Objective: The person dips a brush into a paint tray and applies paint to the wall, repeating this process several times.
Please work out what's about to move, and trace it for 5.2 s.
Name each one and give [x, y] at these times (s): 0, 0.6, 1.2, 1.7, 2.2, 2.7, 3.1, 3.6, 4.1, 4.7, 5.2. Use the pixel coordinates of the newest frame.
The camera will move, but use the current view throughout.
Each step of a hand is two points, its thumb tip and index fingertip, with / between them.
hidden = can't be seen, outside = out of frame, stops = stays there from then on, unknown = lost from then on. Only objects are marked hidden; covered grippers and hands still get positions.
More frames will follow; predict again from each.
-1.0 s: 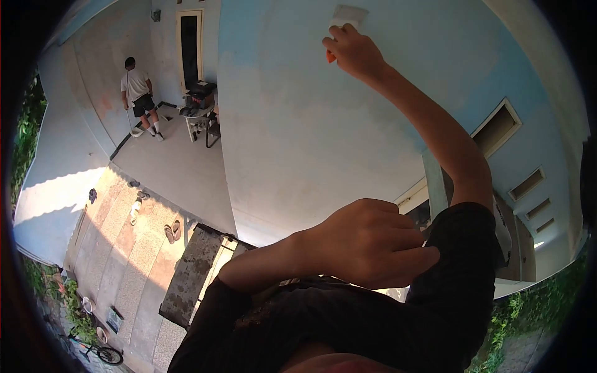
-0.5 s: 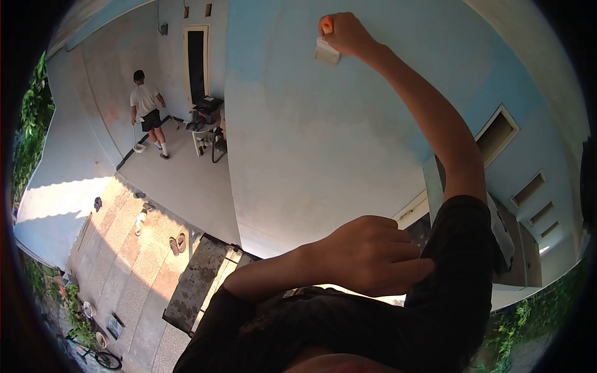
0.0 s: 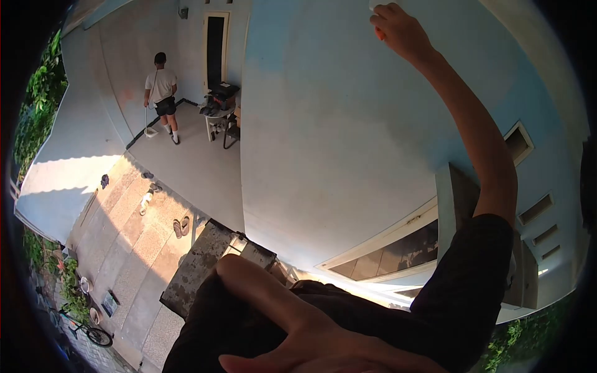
paintbrush with orange handle: [381, 13] [473, 66] [508, 138] [533, 219] [524, 239] [522, 232] [528, 228] [522, 233] [521, 235] [544, 185] [519, 161]
left hand: outside [382, 303]/[414, 286] [420, 204]/[428, 203] [421, 223]/[432, 220] [419, 223]/[428, 221] [419, 227]/[429, 226] [420, 231]/[430, 230] [418, 233]/[430, 231] [421, 230]/[431, 228] stops
right hand: [380, 28]/[379, 29] [469, 58]/[468, 56] [515, 136]/[519, 135] [537, 209]/[540, 208] [528, 232]/[531, 230] [531, 223]/[530, 223] [532, 221]/[534, 220] [525, 228]/[528, 227] [526, 230]/[528, 229] [553, 191]/[553, 187] [544, 91]/[546, 90]

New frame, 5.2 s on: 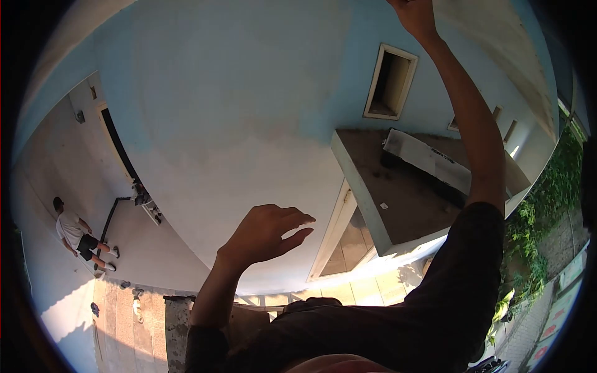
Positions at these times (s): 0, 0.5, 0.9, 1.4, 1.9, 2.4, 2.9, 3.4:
paintbrush with orange handle: [399, 85] [344, 87] [374, 20] [335, 38] [308, 133] [309, 91] [306, 92] [307, 133]
right hand: outside [350, 85]/[349, 82] [359, 20]/[360, 19] [340, 41]/[338, 40] [316, 132]/[312, 131] [318, 104]/[313, 101] [311, 98]/[310, 98] [314, 134]/[313, 134]

